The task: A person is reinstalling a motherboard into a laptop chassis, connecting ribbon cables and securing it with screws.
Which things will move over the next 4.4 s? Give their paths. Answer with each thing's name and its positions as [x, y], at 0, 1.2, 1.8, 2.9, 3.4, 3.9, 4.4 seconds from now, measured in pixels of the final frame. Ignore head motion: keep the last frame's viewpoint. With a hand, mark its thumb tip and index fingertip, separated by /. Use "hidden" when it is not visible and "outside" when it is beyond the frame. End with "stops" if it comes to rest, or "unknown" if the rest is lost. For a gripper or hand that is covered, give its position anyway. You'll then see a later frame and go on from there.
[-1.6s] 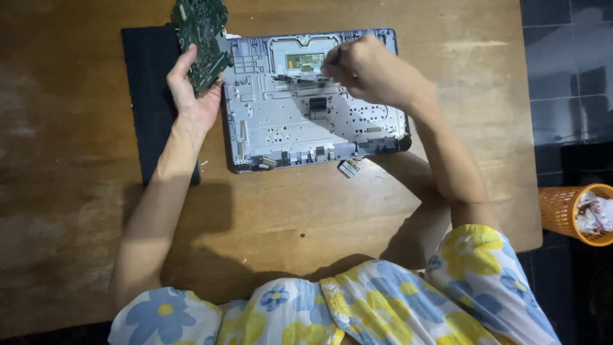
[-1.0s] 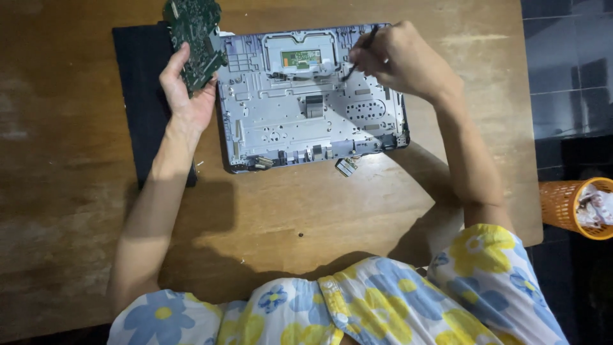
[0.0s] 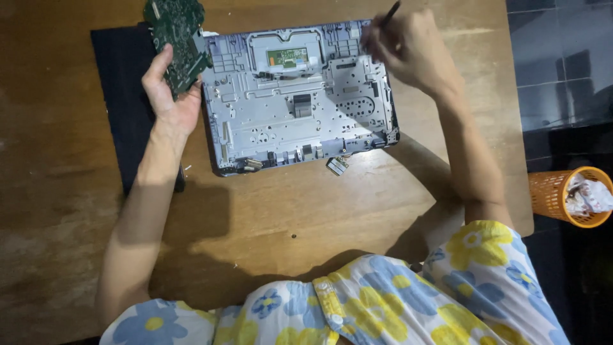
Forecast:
green laptop motherboard: [178, 40] [180, 38] [184, 42] [186, 48] [185, 50] stops
thin black brush: [381, 25] [398, 38] [404, 41] [397, 79] [381, 117] [381, 118] [368, 135]
right hand: [371, 31]/[364, 42] [387, 31]/[389, 50] [391, 35]/[401, 59] [388, 76]/[401, 96] [377, 126]/[370, 128] [374, 127]/[367, 128] [365, 146]/[358, 147]

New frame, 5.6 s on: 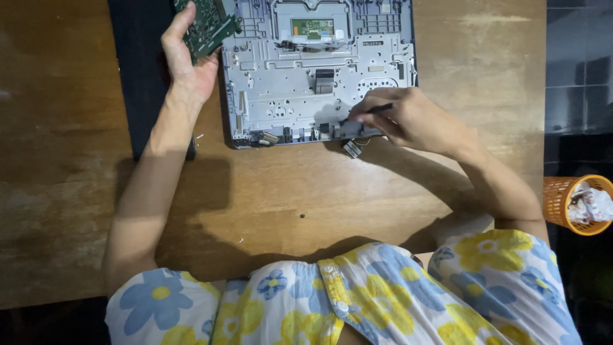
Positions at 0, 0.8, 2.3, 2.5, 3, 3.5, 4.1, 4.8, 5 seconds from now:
thin black brush: [366, 113] [380, 110] [337, 119] [336, 116] [318, 119] [318, 120] [309, 121] [311, 124] [311, 130]
right hand: [361, 121]/[354, 117] [373, 116]/[379, 125] [327, 129]/[336, 137] [327, 125]/[336, 135] [308, 134]/[329, 147] [305, 137]/[313, 144] [300, 131]/[310, 135] [319, 124]/[303, 138] [303, 141]/[301, 144]

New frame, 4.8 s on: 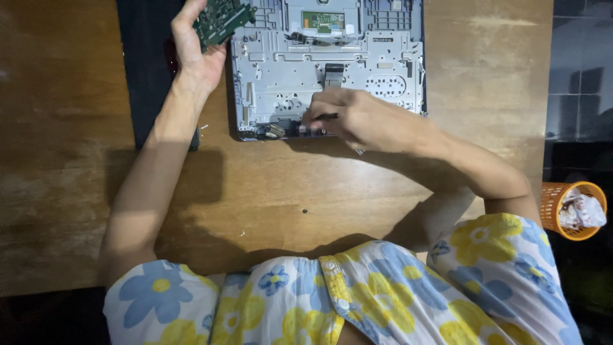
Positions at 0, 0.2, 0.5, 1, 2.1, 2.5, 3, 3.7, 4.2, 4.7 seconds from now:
green laptop motherboard: [222, 16] [222, 16] [221, 14] [223, 16] [224, 9] [220, 7] [232, 41] [316, 57] [318, 38] [311, 33]
thin black brush: [321, 118] [321, 124] [312, 132] [330, 112] [356, 85] [384, 71] [383, 73] [371, 62] [349, 63] [353, 64]
left hand: outside outside outside outside outside outside [220, 41]/[222, 34] [274, 44]/[277, 34] [263, 28]/[259, 12] [265, 20]/[264, 18]
right hand: [329, 118]/[312, 132] [314, 135]/[310, 137] [305, 146]/[312, 145] [321, 124]/[331, 132] [346, 95]/[349, 97] [378, 73]/[374, 76] [371, 77]/[364, 90] [349, 61]/[333, 69] [324, 71]/[308, 75] [334, 67]/[324, 67]

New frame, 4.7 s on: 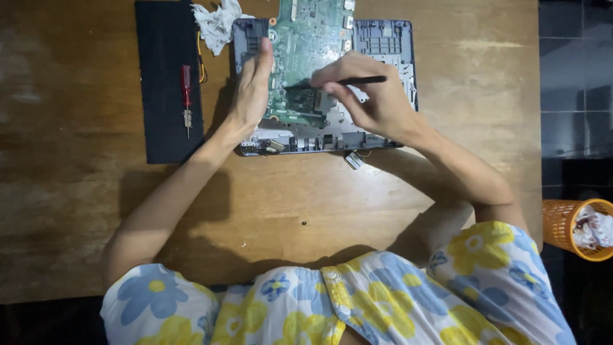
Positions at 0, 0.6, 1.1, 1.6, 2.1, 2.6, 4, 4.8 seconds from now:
green laptop motherboard: [306, 58] [304, 60] [300, 71] [310, 78] [314, 82] [315, 82] [309, 79] [304, 70]
thin black brush: [339, 82] [382, 59] [400, 52] [380, 61] [357, 61] [372, 54] [371, 52] [355, 112]
left hand: [264, 47]/[266, 45] [284, 60]/[288, 72] [284, 73]/[262, 89] [296, 88]/[275, 100] [303, 92]/[288, 101] [304, 94]/[275, 103] [271, 63]/[287, 95] [276, 62]/[258, 89]
right hand: [322, 85]/[314, 86] [362, 58]/[352, 63] [389, 48]/[374, 49] [363, 58]/[350, 62] [346, 59]/[334, 61] [355, 52]/[340, 54] [356, 46]/[344, 53] [341, 118]/[335, 123]

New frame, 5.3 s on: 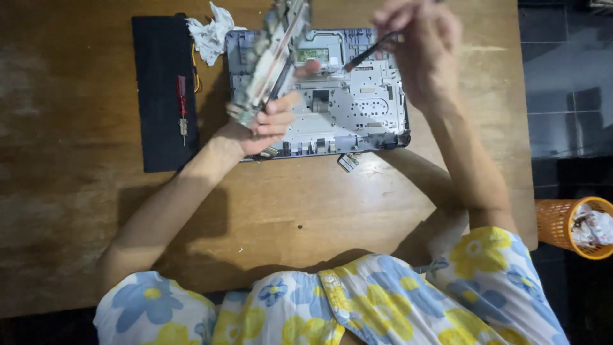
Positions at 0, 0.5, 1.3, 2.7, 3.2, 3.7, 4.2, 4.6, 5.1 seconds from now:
green laptop motherboard: [273, 59] [295, 83] [293, 81] [287, 80] stops
thin black brush: [375, 46] [347, 49] [342, 37] [340, 78] [347, 62] [349, 63] [353, 35] [337, 54] [315, 52]
left hand: [275, 74]/[318, 69] [251, 89]/[338, 100] [301, 116]/[306, 97] [295, 115]/[298, 109] [293, 116]/[296, 114] [294, 117]/[296, 115] [295, 117]/[296, 115] [295, 116]/[298, 111] [297, 117]/[300, 104]
right hand: [421, 13]/[396, 27] [340, 41]/[335, 61] [321, 51]/[319, 59] [329, 87]/[333, 95] [337, 62]/[332, 70] [335, 66]/[328, 71] [342, 31]/[334, 35] [319, 55]/[310, 62] [294, 58]/[284, 62]

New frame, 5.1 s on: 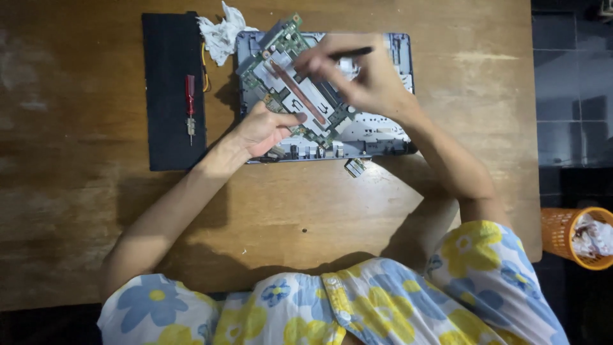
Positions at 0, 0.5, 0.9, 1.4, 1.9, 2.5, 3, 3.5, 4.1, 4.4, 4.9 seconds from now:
green laptop motherboard: [297, 82] [289, 79] [268, 57] [214, 44] [177, 58] [132, 80] [144, 85] [146, 81] [186, 95] [191, 97] [194, 100]
thin black brush: [330, 58] [332, 84] [342, 119] [311, 115] [305, 123] [260, 116] [223, 136] stops
red-handled screwdriver: [191, 106] [191, 106] [191, 106] [191, 106] [191, 106] [191, 106] [190, 104] [211, 108] [318, 214] [320, 212] [323, 182]
left hand: [305, 119]/[308, 106] [292, 119]/[281, 116] [279, 89]/[283, 83] [227, 55]/[224, 36] [147, 36]/[134, 31] [113, 70]/[114, 58] [123, 71]/[129, 65] [125, 68]/[132, 62] [168, 81]/[164, 72] [170, 86]/[155, 70] [174, 91]/[151, 64]
right hand: [308, 62]/[297, 65] [320, 83]/[318, 90] [322, 119]/[320, 123] [315, 108]/[302, 115] [301, 126]/[299, 129] [268, 109]/[269, 105] [216, 98]/[229, 112] [222, 108]/[223, 105] [332, 200]/[320, 208] [330, 198]/[310, 203] [326, 189]/[327, 183]

